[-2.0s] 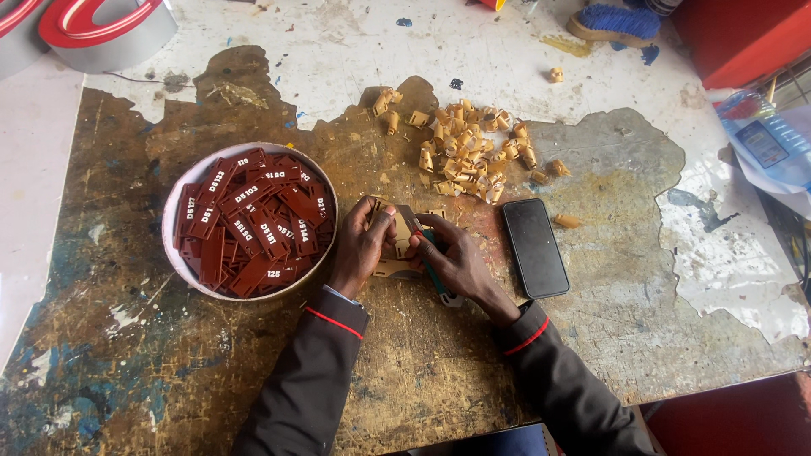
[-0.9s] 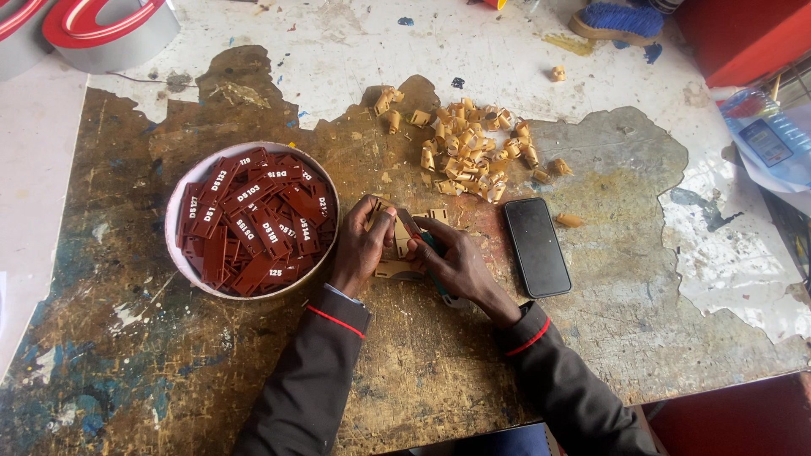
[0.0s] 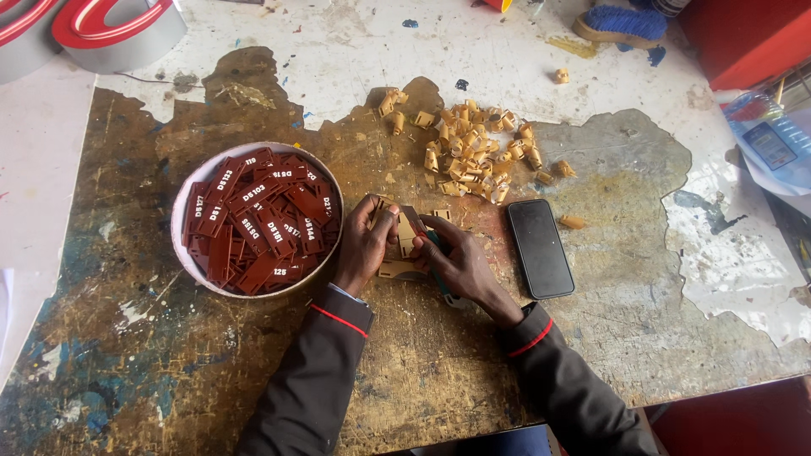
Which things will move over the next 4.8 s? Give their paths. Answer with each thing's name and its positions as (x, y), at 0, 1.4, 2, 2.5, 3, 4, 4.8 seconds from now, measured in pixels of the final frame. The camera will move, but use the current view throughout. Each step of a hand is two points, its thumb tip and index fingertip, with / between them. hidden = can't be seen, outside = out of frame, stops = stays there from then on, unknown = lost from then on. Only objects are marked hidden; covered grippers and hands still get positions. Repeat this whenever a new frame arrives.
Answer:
green and red utility knife: (435, 260) (436, 259) (436, 260) (435, 260) (451, 280) (460, 279) (459, 283)
dark red numbered acrylic tag: (395, 218) (396, 217) (395, 218) (396, 219) (406, 224) (424, 227) (422, 231)
tan backing paper piece: hidden hidden hidden hidden (406, 222) (425, 224) (424, 228)
left hand: (395, 208)/(396, 219) (395, 208)/(398, 218) (396, 208)/(397, 218) (396, 208)/(399, 218) (406, 217)/(414, 221) (423, 226)/(433, 225) (418, 228)/(422, 234)
right hand: (418, 238)/(410, 215) (414, 240)/(411, 217) (415, 239)/(411, 216) (417, 237)/(413, 214) (436, 227)/(426, 230) (437, 229)/(435, 214) (436, 232)/(432, 220)

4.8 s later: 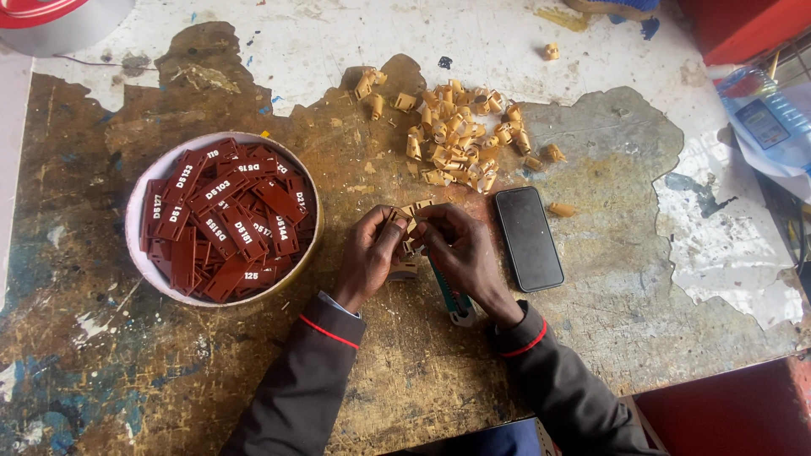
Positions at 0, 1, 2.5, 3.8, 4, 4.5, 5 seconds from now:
green and red utility knife: (445, 280) (447, 282) (474, 246) (469, 244) (468, 244) (470, 232) (463, 242)
dark red numbered acrylic tag: (404, 224) (405, 226) (406, 225) (400, 217) (390, 212) (375, 210) (376, 212)
tan backing paper piece: (407, 222) (409, 224) (430, 228) (420, 214) (421, 212) (436, 215) hidden
left hand: (400, 221)/(406, 227) (402, 224)/(410, 231) (401, 217)/(422, 216) (396, 213)/(413, 201) (382, 206)/(398, 195) (368, 197)/(382, 185) (368, 195)/(386, 186)
right hand: (420, 227)/(415, 214) (419, 228)/(413, 219) (412, 222)/(413, 208) (423, 226)/(422, 226) (424, 226)/(424, 226) (448, 208)/(449, 205) (469, 191)/(504, 147)

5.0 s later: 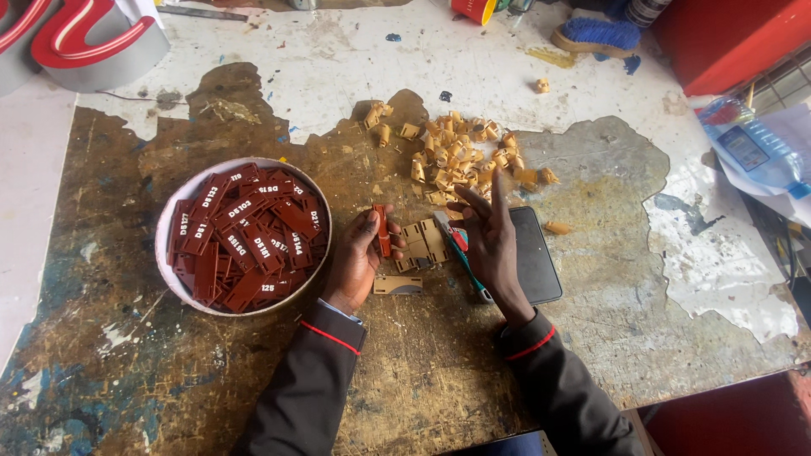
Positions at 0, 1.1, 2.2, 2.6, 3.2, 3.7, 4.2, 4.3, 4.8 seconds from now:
green and red utility knife: (464, 257) (460, 262) (429, 268) (429, 268) (429, 263) (429, 266) (427, 263) stops
left hand: (375, 215)/(391, 207) (392, 230)/(393, 215) (399, 232)/(408, 227) (401, 233)/(408, 228) (400, 233)/(409, 229) (399, 235)/(406, 231) stops
right hand: (468, 210)/(499, 169) (446, 244)/(439, 215) (409, 253)/(412, 222) (408, 253)/(412, 223) (408, 254)/(413, 225) (409, 256)/(410, 227) (405, 255)/(408, 226) stops

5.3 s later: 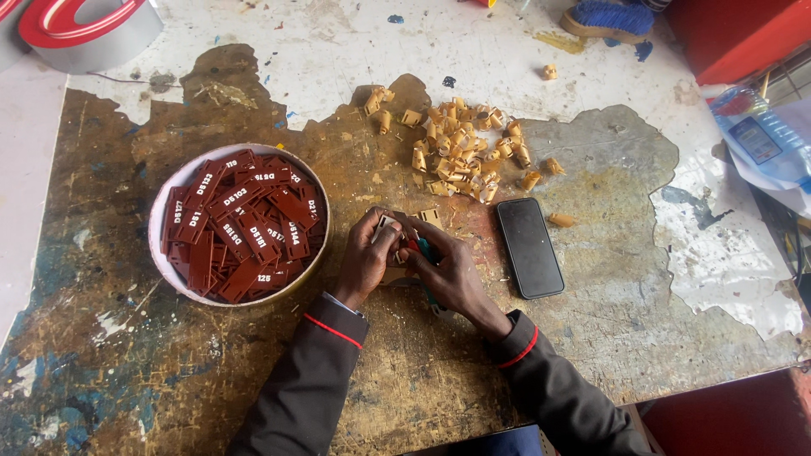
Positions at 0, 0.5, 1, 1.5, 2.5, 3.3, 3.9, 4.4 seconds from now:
green and red utility knife: (426, 258) (433, 252) (441, 251) (455, 246) (453, 249) (454, 252) stops
dark red numbered acrylic tag: (384, 232) (384, 231) (392, 235) (402, 235) (415, 246) (414, 248) (398, 228) (386, 219)
left hand: (400, 224)/(404, 227) (400, 225)/(405, 222) (393, 209)/(408, 223) (398, 220)/(410, 205) (420, 241)/(430, 220) (410, 230)/(419, 216) (390, 214)/(401, 201) (377, 206)/(390, 194)
right hand: (398, 248)/(398, 211) (403, 251)/(398, 213) (423, 233)/(426, 206) (434, 230)/(435, 199) (422, 233)/(420, 230) (431, 232)/(427, 234) (431, 234)/(429, 240) (435, 233)/(433, 235)

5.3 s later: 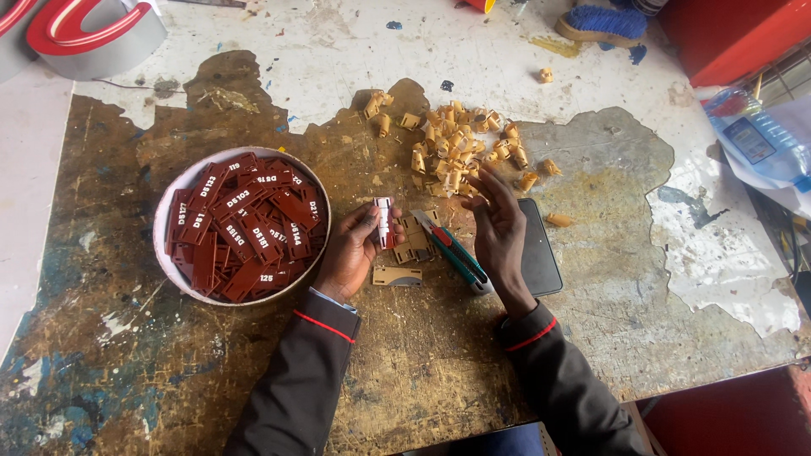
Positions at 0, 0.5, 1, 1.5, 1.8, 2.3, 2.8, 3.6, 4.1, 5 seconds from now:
green and red utility knife: (455, 255) (453, 249) (465, 240) (461, 236) (446, 250) (427, 257) (428, 258) (430, 253) (434, 251) (442, 245)
left hand: (376, 209)/(391, 200) (385, 211)/(401, 208) (384, 228)/(388, 193) (384, 220)/(388, 199) (386, 220)/(389, 201) (385, 213)/(391, 209) (390, 214)/(394, 212) (380, 206)/(384, 208) (391, 217)/(384, 204) (386, 215)/(383, 206)
right hand: (476, 197)/(476, 171) (422, 235)/(433, 226) (447, 238)/(453, 205) (443, 228)/(443, 199) (422, 249)/(417, 219) (411, 256)/(408, 227) (406, 256)/(406, 226) (405, 250)/(410, 220) (411, 249)/(417, 223) (417, 244)/(420, 217)

